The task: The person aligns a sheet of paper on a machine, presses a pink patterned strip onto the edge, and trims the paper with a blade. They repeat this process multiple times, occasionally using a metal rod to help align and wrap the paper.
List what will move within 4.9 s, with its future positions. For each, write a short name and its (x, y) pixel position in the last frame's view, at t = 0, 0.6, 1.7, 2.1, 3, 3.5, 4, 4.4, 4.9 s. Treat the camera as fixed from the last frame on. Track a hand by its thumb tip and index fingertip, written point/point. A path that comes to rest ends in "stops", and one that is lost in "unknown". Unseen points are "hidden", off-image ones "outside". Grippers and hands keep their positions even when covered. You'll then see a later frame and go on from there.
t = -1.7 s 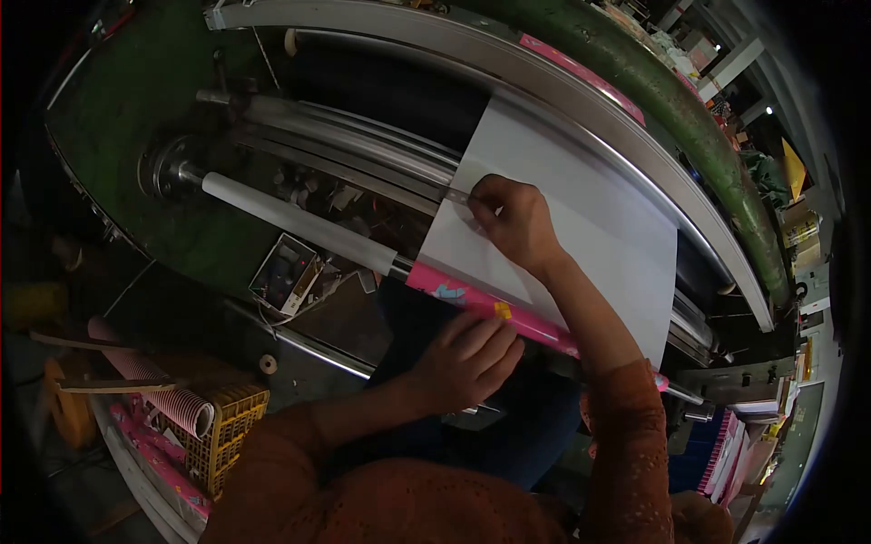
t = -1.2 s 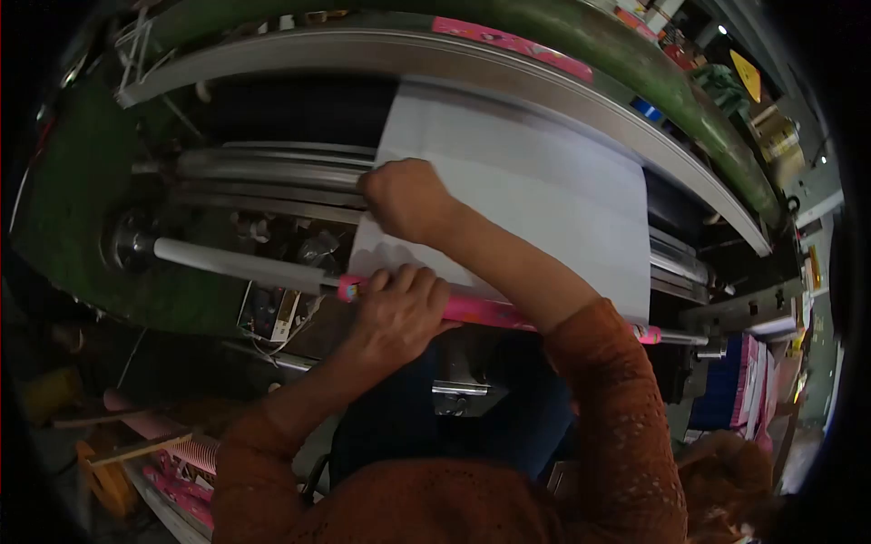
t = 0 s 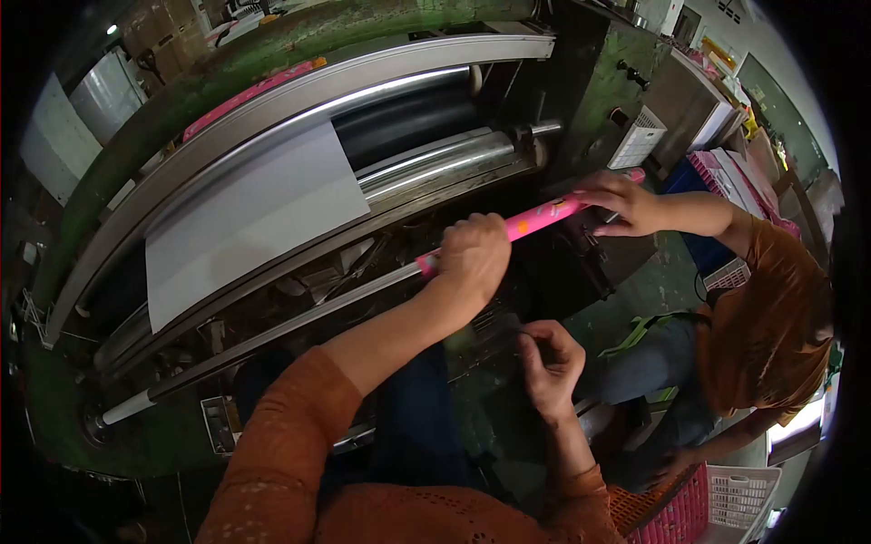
small metal blade: (510, 325) (241, 73) (202, 68) stops
white-backed paper sheet: (252, 224) (252, 224) (259, 259) (256, 239) (250, 240) (257, 225) (231, 231) (218, 233) (231, 229)
pink patterned paper roll: (533, 220) (623, 355) hidden hidden hidden hidden hidden hidden hidden
pink patterned paper roll: hidden hidden hidden (241, 340) (225, 344) (247, 328) (206, 347) (197, 352) (207, 347)
left hand: (487, 234)/(483, 237) (298, 370)/(296, 362) (181, 401)/(196, 401) (179, 401)/(178, 392) (253, 360)/(224, 341) (228, 413)/(221, 407) (102, 486)/(98, 483) (97, 473)/(96, 473) (97, 473)/(98, 476)
right hand: (520, 338)/(523, 336) (222, 82)/(234, 85) (371, 324)/(385, 314) (327, 273)/(322, 267) (244, 327)/(256, 311) (255, 324)/(261, 320) (209, 342)/(213, 338) (205, 345)/(211, 342) (213, 342)/(222, 339)

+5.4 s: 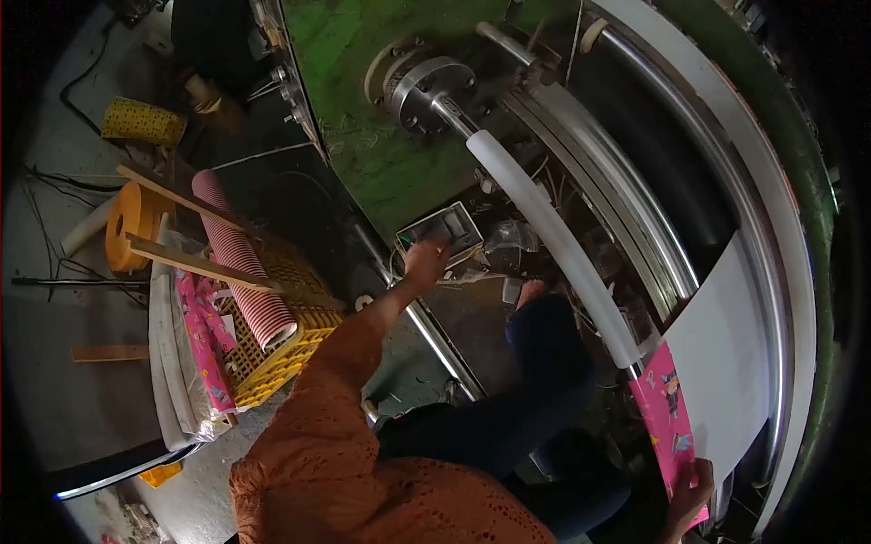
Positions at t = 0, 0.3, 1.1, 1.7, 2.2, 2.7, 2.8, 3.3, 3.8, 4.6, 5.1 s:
white-backed paper sheet: (721, 354) (722, 366) (732, 363) (720, 368) (713, 354) (706, 363) (707, 363) (700, 367) (707, 373) (712, 364) (712, 364)
pink patterned paper roll: (670, 428) (669, 444) (679, 457) (658, 453) (653, 421) (650, 423) (648, 427) (634, 436) (644, 444) (645, 428) (645, 428)
left hand: (447, 247)/(441, 248) (448, 259)/(443, 252) (439, 256)/(440, 251) (463, 262)/(466, 253) (650, 464)/(675, 456) (670, 468)/(678, 447) (677, 470)/(677, 449) (700, 444)/(704, 435) (710, 461)/(737, 441) (576, 461)/(588, 449) (621, 477)/(625, 475)
right hand: (689, 463)/(688, 469) (690, 457)/(689, 464) (691, 453)/(691, 458) (686, 472)/(688, 474) (681, 465)/(686, 461) (675, 473)/(682, 480) (678, 471)/(683, 481) (695, 466)/(708, 460) (683, 488)/(708, 481) unknown

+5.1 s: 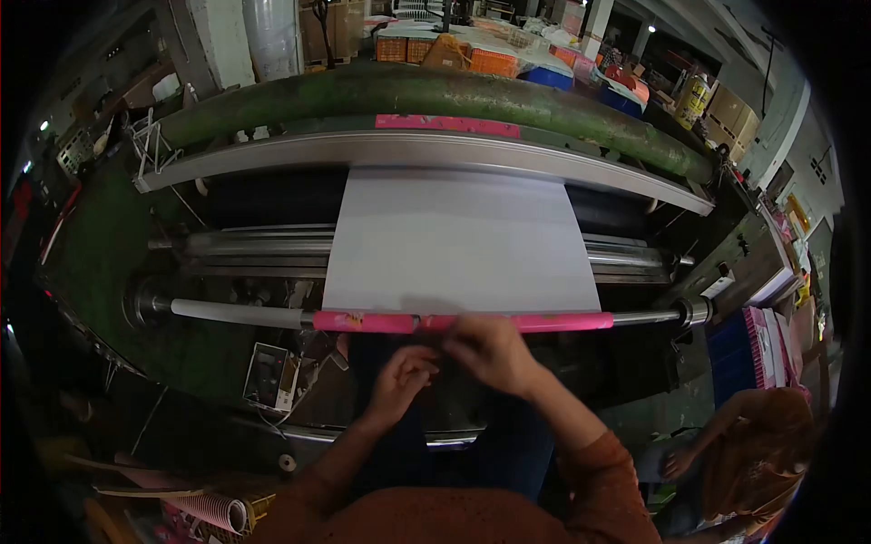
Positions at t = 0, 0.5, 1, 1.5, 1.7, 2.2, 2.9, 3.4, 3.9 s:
small metal blade: hidden hidden hidden hidden (340, 257) (475, 251) (632, 248) (649, 369) (674, 390)
pink patterned paper roll: (460, 322) (460, 322) (460, 322) (460, 322) (460, 322) (443, 334) (485, 337) (635, 317) (692, 314)
left hand: (427, 372)/(432, 367) (434, 390)/(425, 378) (428, 390)/(422, 385) (429, 388)/(423, 385) (423, 382)/(423, 367) (398, 341)/(377, 318) (372, 339)/(373, 315) (599, 317)/(599, 315) (676, 317)/(674, 313)
right hand: (455, 336)/(455, 332) (507, 402)/(507, 399) (504, 403)/(508, 402) (465, 343)/(467, 339) (370, 262)/(373, 261) (345, 266)/(345, 263) (642, 265)/(644, 262) (643, 382)/(642, 383) (671, 404)/(667, 405)

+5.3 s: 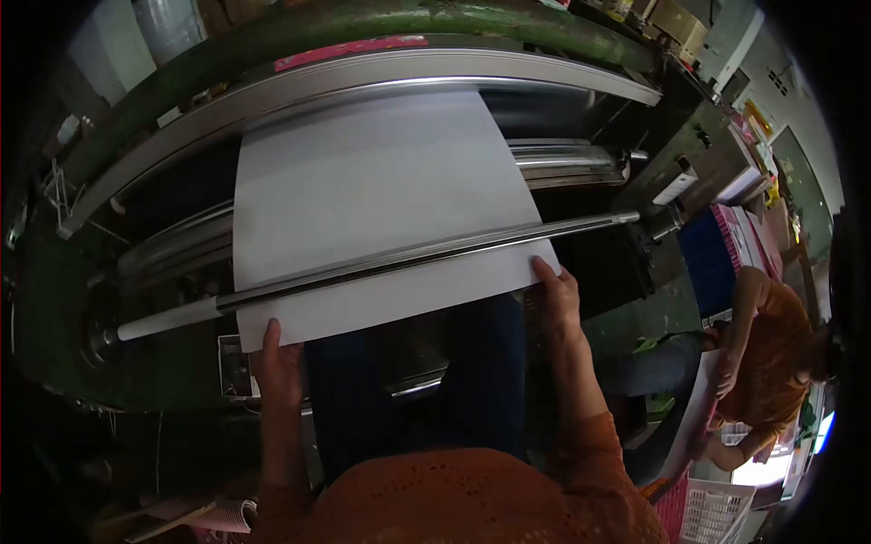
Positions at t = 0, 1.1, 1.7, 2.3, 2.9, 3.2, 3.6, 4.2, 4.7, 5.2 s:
white-backed paper sheet: (381, 204) (367, 187) (379, 182) (371, 196) (374, 220) (377, 227) (383, 226) (384, 222) (378, 223) (382, 204)
left hand: (267, 321)/(273, 313) (301, 294)/(285, 275) (289, 296)/(278, 294) (236, 313)/(247, 308) (244, 327)/(253, 320) (244, 330)/(253, 323) (243, 328)/(247, 324) (241, 327)/(246, 320) (248, 330)/(249, 321) (263, 326)/(263, 320)
right hand: (535, 259)/(532, 257) (453, 278)/(459, 247) (492, 250)/(511, 224) (485, 308)/(482, 272) (445, 316)/(407, 256) (475, 293)/(463, 237) (337, 336)/(319, 271) (519, 302)/(541, 225) (512, 268)/(540, 218) (412, 233)/(423, 192)

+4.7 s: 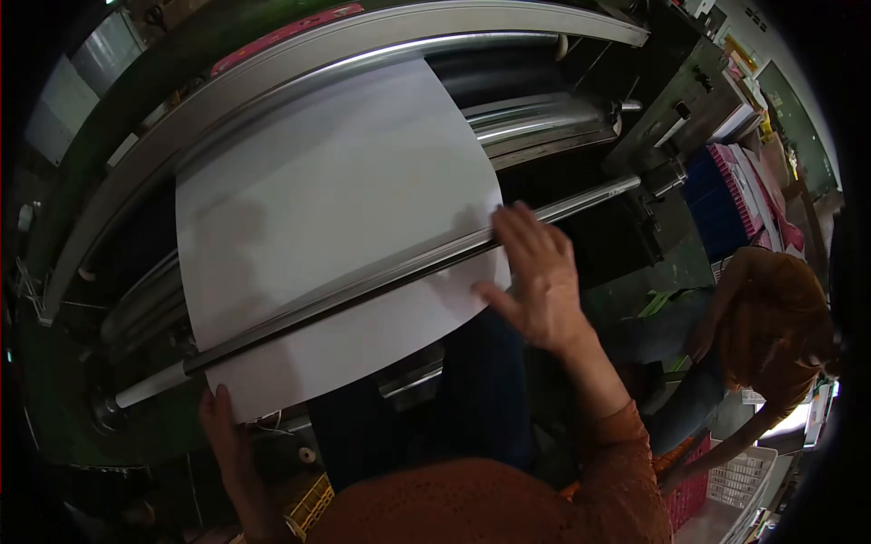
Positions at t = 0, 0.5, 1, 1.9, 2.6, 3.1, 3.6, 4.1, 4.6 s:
white-backed paper sheet: (338, 231) (342, 206) (337, 223) (327, 203) (342, 211) (339, 213) (329, 209) (309, 193) (310, 174)
left hand: (221, 386)/(222, 373) (233, 380)/(235, 369) (235, 382)/(240, 375) (249, 374)/(252, 368) (246, 373)/(248, 362) (237, 379)/(244, 374) (221, 387)/(231, 375) (201, 368)/(209, 367) (319, 327)/(294, 304)
right hand: (483, 283)/(513, 212) (356, 259)/(361, 205) (611, 227)/(608, 217) (222, 314)/(219, 334) (306, 274)/(301, 305) (546, 183)/(536, 201) (491, 236)/(477, 232) (455, 293)/(444, 249) (420, 237)/(426, 220)

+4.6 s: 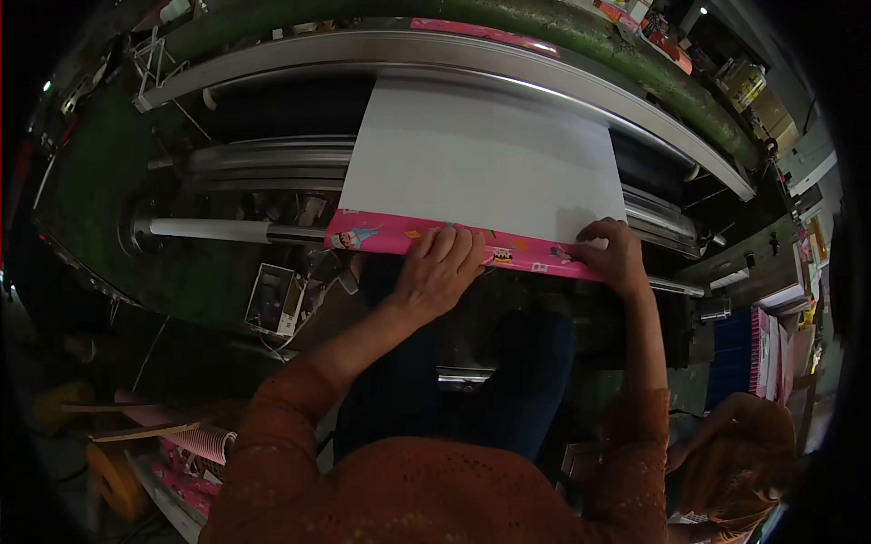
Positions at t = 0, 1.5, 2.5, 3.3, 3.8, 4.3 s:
small metal blade: hidden hidden (625, 37) hidden hidden (508, 333)
white-backed paper sheet: (487, 156) (490, 178) (490, 170) stops
pink patterned paper roll: (483, 249) (487, 272) (487, 256) stops
left hand: (474, 271)/(480, 241) (480, 228)/(476, 195) (435, 336)/(431, 321) (477, 328)/(475, 320) (442, 324)/(437, 312) (444, 321)/(438, 310)
right hand: (579, 250)/(587, 241) (544, 231)/(560, 212) (636, 63)/(638, 78) (511, 348)/(512, 344) (532, 349)/(535, 345) (522, 340)/(522, 337)

